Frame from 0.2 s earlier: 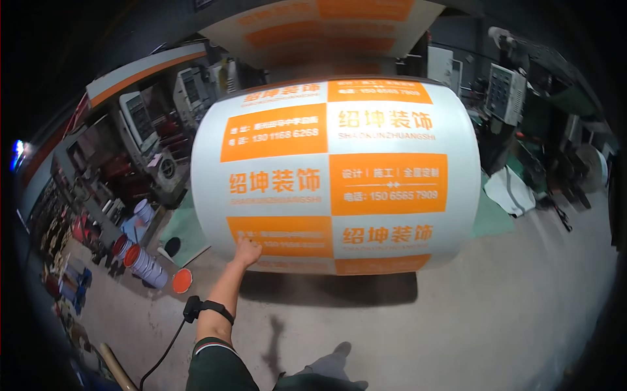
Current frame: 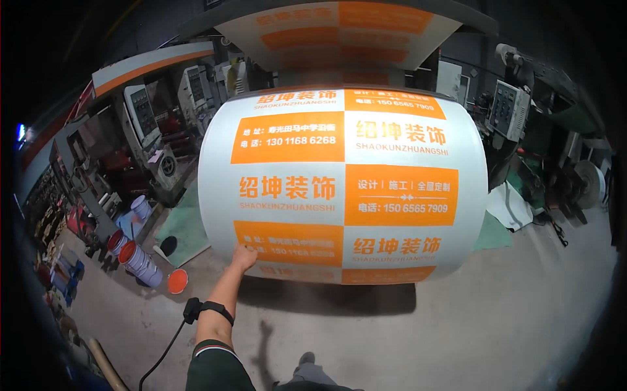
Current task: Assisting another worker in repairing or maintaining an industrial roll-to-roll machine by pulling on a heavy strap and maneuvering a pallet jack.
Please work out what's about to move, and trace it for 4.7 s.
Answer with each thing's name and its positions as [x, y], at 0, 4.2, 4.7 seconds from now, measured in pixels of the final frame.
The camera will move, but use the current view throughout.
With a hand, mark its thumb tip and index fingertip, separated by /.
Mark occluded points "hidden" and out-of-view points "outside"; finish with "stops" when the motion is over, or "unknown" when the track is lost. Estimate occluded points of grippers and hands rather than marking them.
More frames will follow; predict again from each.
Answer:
left hand: [255, 250]/[249, 246] [604, 249]/[603, 249] unknown

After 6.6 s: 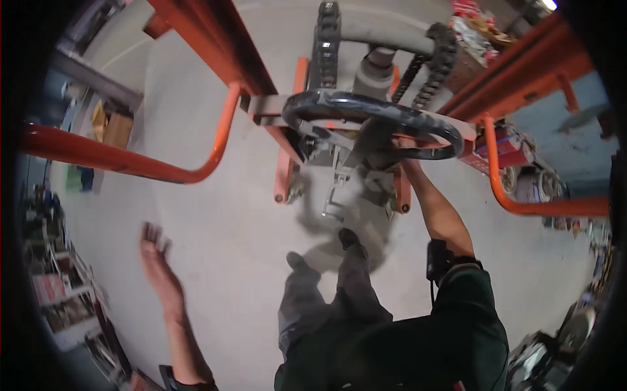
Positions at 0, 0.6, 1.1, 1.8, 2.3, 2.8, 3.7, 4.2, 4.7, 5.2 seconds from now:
orange manual pallet stacker: [358, 132] [364, 125] [366, 141] [365, 138] [362, 146] [366, 156] [393, 140] [387, 137] [370, 157] [360, 166]
left hand: [152, 251]/[151, 229] [84, 111]/[120, 108] unknown
right hand: [403, 145]/[397, 146] [564, 154]/[553, 149] [565, 168]/[561, 156] [579, 203]/[567, 199] [591, 238]/[584, 232] unknown

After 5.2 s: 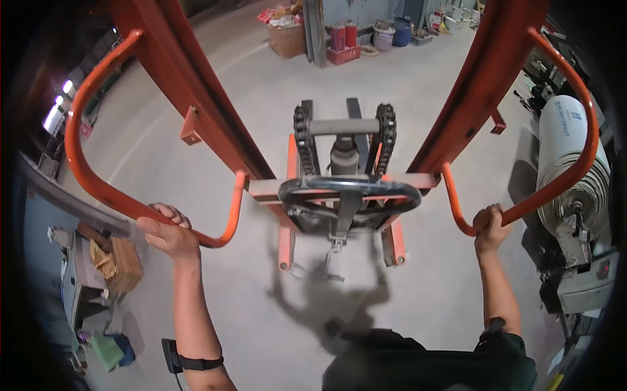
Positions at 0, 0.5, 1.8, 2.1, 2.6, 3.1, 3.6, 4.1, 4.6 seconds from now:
orange manual pallet stacker: [343, 193] [326, 219] [304, 241] [312, 250] [314, 254] [294, 259] [329, 273] [356, 276] [327, 285]
left hand: [136, 222]/[165, 215] [136, 227]/[165, 218] [156, 206]/[182, 204] [155, 196]/[181, 196] [160, 200]/[184, 195] [165, 229]/[186, 221] [153, 229]/[171, 214] [147, 244]/[172, 231] [140, 254]/[169, 231]
right hand: [495, 206]/[491, 219] [489, 239]/[484, 254] [484, 254]/[475, 264] [484, 247]/[476, 256] [487, 240]/[477, 251] [491, 247]/[481, 256] [482, 237]/[476, 240] [485, 232]/[481, 230] [487, 244]/[495, 239]

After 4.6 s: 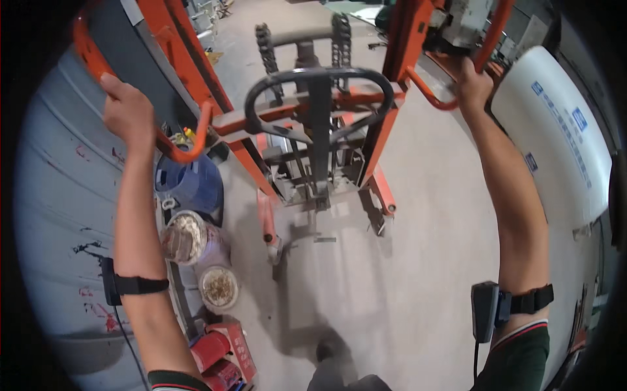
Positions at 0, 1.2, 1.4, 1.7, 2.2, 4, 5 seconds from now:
orange manual pallet stacker: [313, 117] [318, 113] [320, 131] [316, 133] [313, 132] [336, 165] [344, 181]
left hand: [111, 87]/[142, 100] [152, 91]/[169, 96] [160, 84]/[178, 92] [133, 95]/[157, 103] [140, 90]/[163, 100] [170, 212]/[172, 204] [196, 214]/[228, 206]
right hand: [456, 66]/[463, 70] [425, 101]/[427, 113] [435, 108]/[433, 111] [447, 123]/[445, 133] [452, 124]/[447, 140] [463, 143]/[461, 158] [480, 140]/[479, 143]

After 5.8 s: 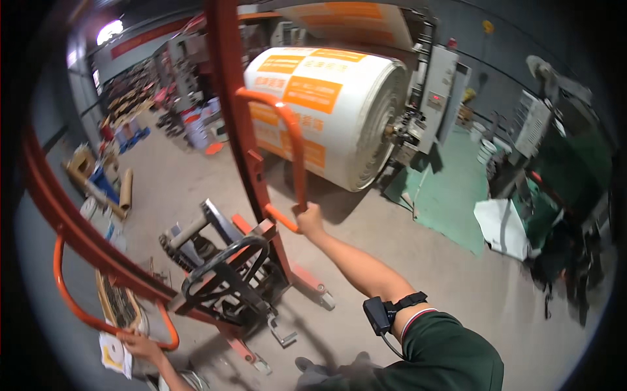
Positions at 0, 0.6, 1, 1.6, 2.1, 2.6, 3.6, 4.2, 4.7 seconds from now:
left hand: [116, 334]/[131, 330] [279, 320]/[266, 318] [366, 251]/[363, 243] [382, 206]/[376, 206] [419, 191]/[411, 192] [415, 194]/[409, 199] [439, 169]/[437, 170] [442, 185]/[441, 186] [462, 183]/[459, 187]
right hand: [295, 205]/[298, 212] [388, 308]/[389, 305] [440, 330]/[438, 337] [439, 282]/[437, 286] [445, 280]/[441, 284] [468, 246]/[464, 248] [481, 215]/[478, 218] [476, 240]/[473, 242] [479, 269]/[476, 272]

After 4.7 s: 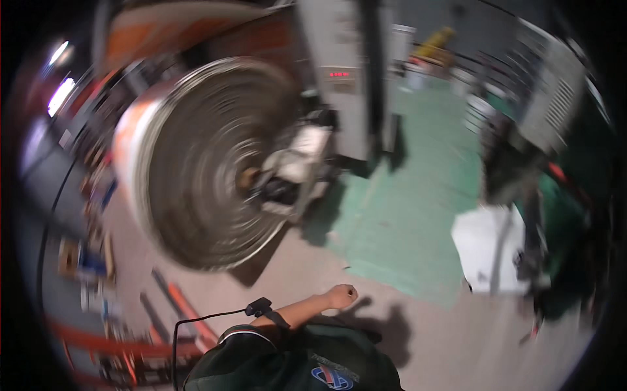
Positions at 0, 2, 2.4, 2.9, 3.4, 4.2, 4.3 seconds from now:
left hand: [353, 295]/[351, 295] [145, 281]/[148, 285] [144, 268]/[146, 270] [133, 233]/[134, 235] [122, 211]/[124, 213] [85, 163]/[83, 158] [87, 162]/[85, 158]
right hand: [397, 384]/[392, 384] [138, 128]/[140, 116] [135, 126]/[137, 116] [140, 130]/[141, 122] [112, 139]/[110, 133] [121, 140]/[119, 133] [121, 141]/[119, 134]

